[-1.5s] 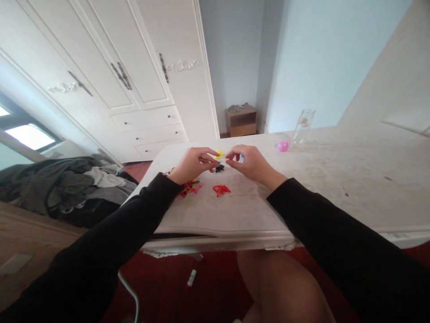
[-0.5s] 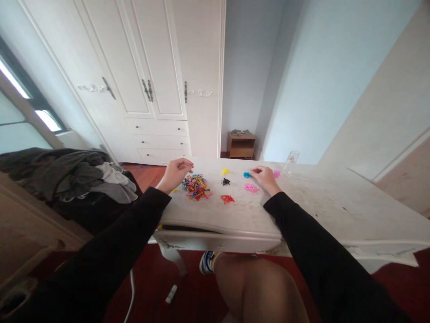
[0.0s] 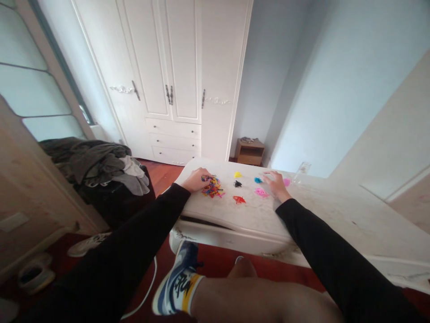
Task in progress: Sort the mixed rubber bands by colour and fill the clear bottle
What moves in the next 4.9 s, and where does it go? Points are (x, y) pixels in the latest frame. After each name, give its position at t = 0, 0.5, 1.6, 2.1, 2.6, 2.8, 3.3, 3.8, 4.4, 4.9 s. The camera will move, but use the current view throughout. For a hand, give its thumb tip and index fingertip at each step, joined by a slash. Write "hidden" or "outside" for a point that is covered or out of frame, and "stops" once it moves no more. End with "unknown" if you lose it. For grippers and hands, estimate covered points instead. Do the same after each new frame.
black rubber band: hidden hidden hidden (218, 176) (219, 175) (219, 176) (219, 177) (231, 173) (234, 182) hidden
left hand: (209, 181)/(213, 178) (209, 173)/(209, 175) (216, 174)/(214, 176) (217, 176)/(215, 177) (217, 175)/(215, 177) (216, 175)/(215, 178) (214, 177)/(213, 178) (213, 173)/(211, 176) (215, 176)/(213, 178) (217, 179)/(217, 180)
right hand: (262, 177)/(262, 175) (257, 170)/(254, 169) (219, 179)/(213, 177) (221, 178)/(218, 180) (223, 178)/(220, 176) (224, 177)/(220, 177) (225, 178)/(220, 177) (236, 173)/(231, 172) (235, 180)/(232, 180) (225, 180)/(224, 184)

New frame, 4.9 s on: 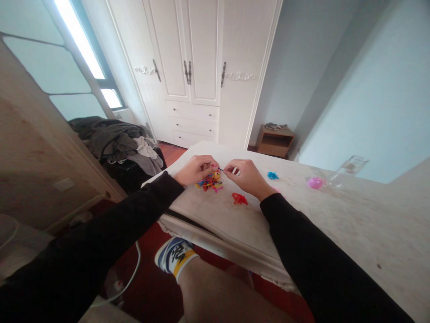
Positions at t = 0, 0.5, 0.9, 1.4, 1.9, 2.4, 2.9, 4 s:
black rubber band: (221, 170) (242, 172) hidden hidden hidden hidden hidden hidden
pink rubber band: hidden hidden hidden hidden hidden (217, 174) (220, 173) (279, 184)
left hand: (216, 169)/(216, 170) (215, 164)/(214, 168) (217, 169)/(216, 169) (218, 174)/(216, 173) (218, 174)/(215, 174) (220, 178)/(217, 178) (221, 177)/(218, 178) (221, 170)/(223, 171)
right hand: (225, 172)/(223, 176) (246, 173)/(244, 175) (228, 171)/(230, 174) (221, 175)/(221, 180) (242, 190)/(241, 193) (218, 178)/(219, 177) (223, 174)/(223, 177) (284, 188)/(281, 188)

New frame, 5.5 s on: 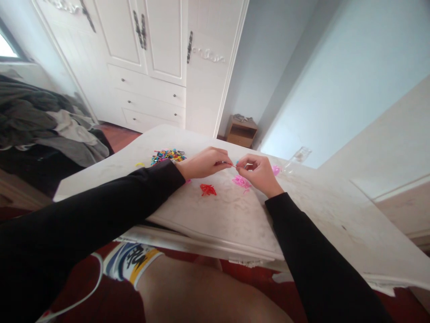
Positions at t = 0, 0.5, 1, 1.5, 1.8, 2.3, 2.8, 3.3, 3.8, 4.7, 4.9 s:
small bunch of mixed rubber bands: (223, 162) (219, 155) (221, 159) (220, 159) (218, 155) (218, 157) (220, 158) hidden hidden hidden hidden
red rubber band: (234, 166) (216, 188) hidden hidden hidden hidden hidden hidden hidden hidden hidden
red rubber band: hidden hidden (231, 162) (232, 162) (226, 173) hidden hidden hidden hidden hidden hidden
white rubber band: hidden hidden hidden hidden hidden (229, 161) (233, 165) (248, 176) (251, 167) hidden hidden
left hand: (232, 166)/(231, 171) (229, 156)/(226, 162) (231, 164)/(230, 167) (232, 165)/(230, 169) (229, 158)/(228, 163) (230, 163)/(231, 164) (232, 166)/(227, 167) (232, 157)/(226, 163) (228, 157)/(223, 156) (217, 153)/(217, 153) (192, 176)/(195, 171)
right hand: (239, 169)/(236, 169) (222, 187)/(219, 188) (229, 164)/(233, 164) (235, 160)/(237, 165) (230, 169)/(234, 172) (230, 162)/(232, 164) (234, 165)/(235, 170) (250, 176)/(252, 180) (252, 165)/(255, 171) (256, 164)/(259, 170) (255, 164)/(258, 170)

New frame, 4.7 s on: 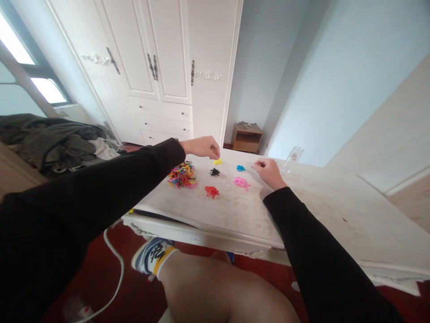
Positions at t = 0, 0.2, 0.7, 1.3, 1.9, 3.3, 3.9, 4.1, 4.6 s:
left hand: (218, 160)/(218, 160) (198, 180)/(201, 176) (188, 184)/(187, 184) (187, 176)/(186, 171) (190, 161)/(193, 162) (226, 157)/(220, 160) (227, 161)/(222, 163) stops
right hand: (254, 166)/(257, 171) (253, 166)/(256, 171) (252, 167)/(256, 172) (252, 167)/(254, 173) (250, 168)/(254, 173) (220, 161)/(220, 162) (223, 164)/(225, 167) (221, 168)/(224, 171) (220, 166)/(221, 167)

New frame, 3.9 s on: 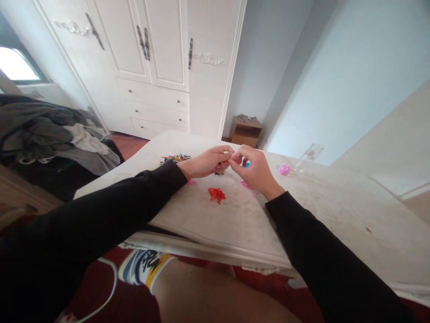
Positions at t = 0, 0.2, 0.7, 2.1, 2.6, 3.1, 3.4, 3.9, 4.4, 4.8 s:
pink rubber band: hidden hidden hidden hidden (233, 165) (234, 163) (236, 165) (259, 185) hidden hidden
left hand: (237, 158)/(230, 160) (232, 154)/(228, 155) (233, 158)/(228, 159) (237, 162)/(231, 165) (240, 163)/(235, 170) (241, 165)/(227, 167) (239, 167)/(229, 169) (238, 164)/(234, 169) stops
right hand: (232, 162)/(234, 166) (230, 168)/(233, 170) (228, 164)/(229, 165) (249, 169)/(256, 171) (249, 169)/(253, 171) (231, 166)/(235, 164) (234, 166)/(240, 168) (258, 186)/(260, 180) (254, 189)/(250, 173) (259, 191)/(256, 174)

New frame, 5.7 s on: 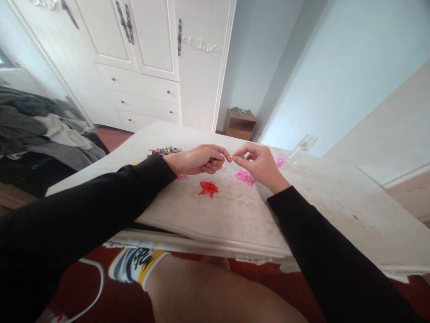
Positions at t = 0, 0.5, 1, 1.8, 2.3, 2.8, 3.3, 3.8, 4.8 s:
yellow rubber band: (230, 158) (217, 150) (208, 140) (218, 149) (217, 151) hidden hidden hidden hidden
left hand: (228, 163)/(227, 161) (234, 159)/(229, 161) (210, 144)/(209, 144) (220, 147)/(225, 152) (215, 149)/(222, 154) (224, 152)/(221, 158) (225, 150)/(225, 155) (210, 143)/(209, 148) (197, 145)/(205, 148)
right hand: (230, 157)/(233, 160) (230, 155)/(236, 160) (235, 152)/(237, 153) (239, 154)/(240, 159) (240, 158)/(241, 169) (231, 161)/(229, 168) (227, 167)/(222, 161) (230, 164)/(229, 165) (233, 162)/(232, 164)

